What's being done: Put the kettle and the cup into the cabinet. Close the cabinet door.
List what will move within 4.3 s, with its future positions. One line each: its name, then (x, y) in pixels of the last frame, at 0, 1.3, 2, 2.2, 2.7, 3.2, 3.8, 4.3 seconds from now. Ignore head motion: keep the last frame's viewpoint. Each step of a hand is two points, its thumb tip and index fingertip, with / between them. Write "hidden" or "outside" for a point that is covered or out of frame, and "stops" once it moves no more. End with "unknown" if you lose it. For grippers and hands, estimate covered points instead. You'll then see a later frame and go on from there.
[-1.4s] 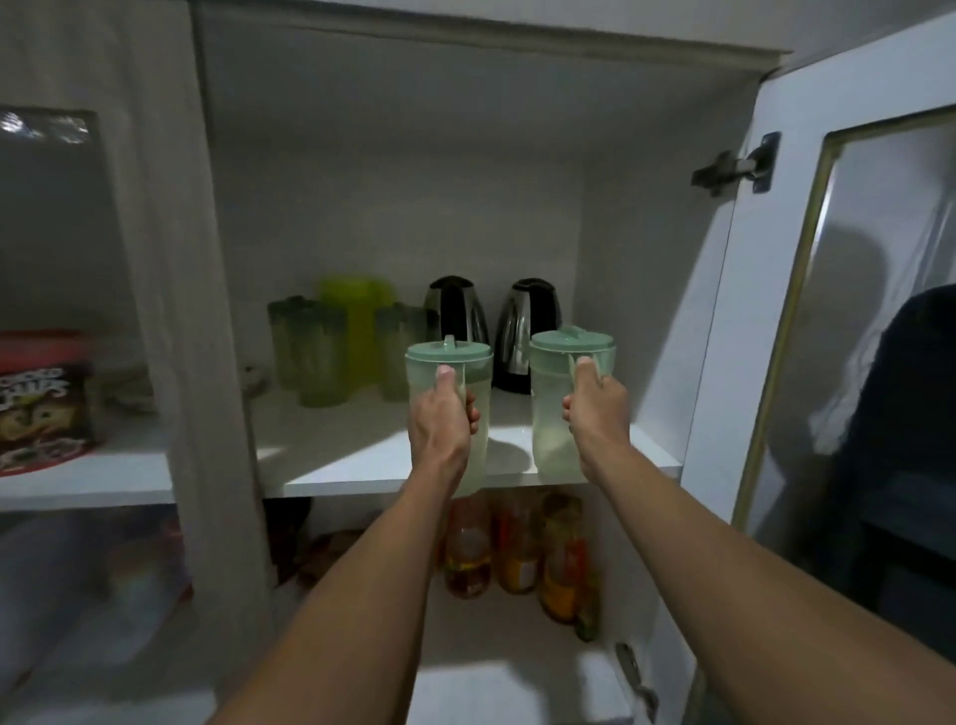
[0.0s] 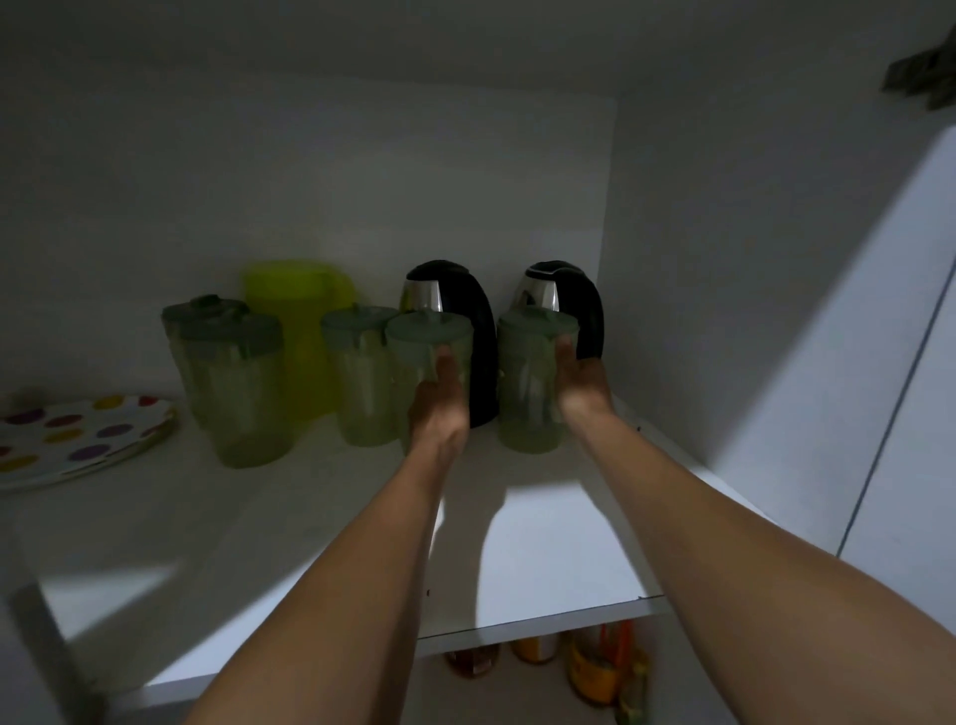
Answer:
glass-paneled cabinet door: (919, 478) (919, 478) (919, 478) (919, 478) outside outside (733, 565) (614, 432)
left hand: (438, 339)/(450, 380) (602, 640)/(509, 620) unknown
right hand: (560, 323)/(562, 350) (871, 587)/(888, 539) unknown

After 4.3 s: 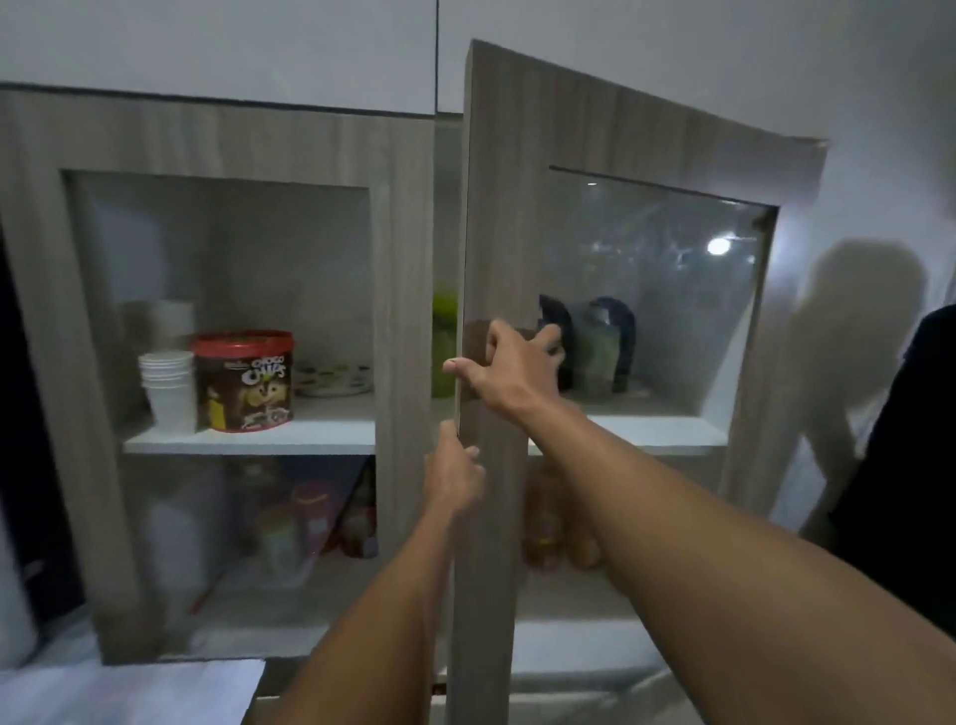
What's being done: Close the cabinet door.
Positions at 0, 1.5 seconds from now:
glass-paneled cabinet door: (642, 404) (628, 377)
left hand: (464, 461)/(461, 430) (445, 378)/(432, 378)
right hand: (448, 361)/(489, 357) (470, 346)/(474, 331)

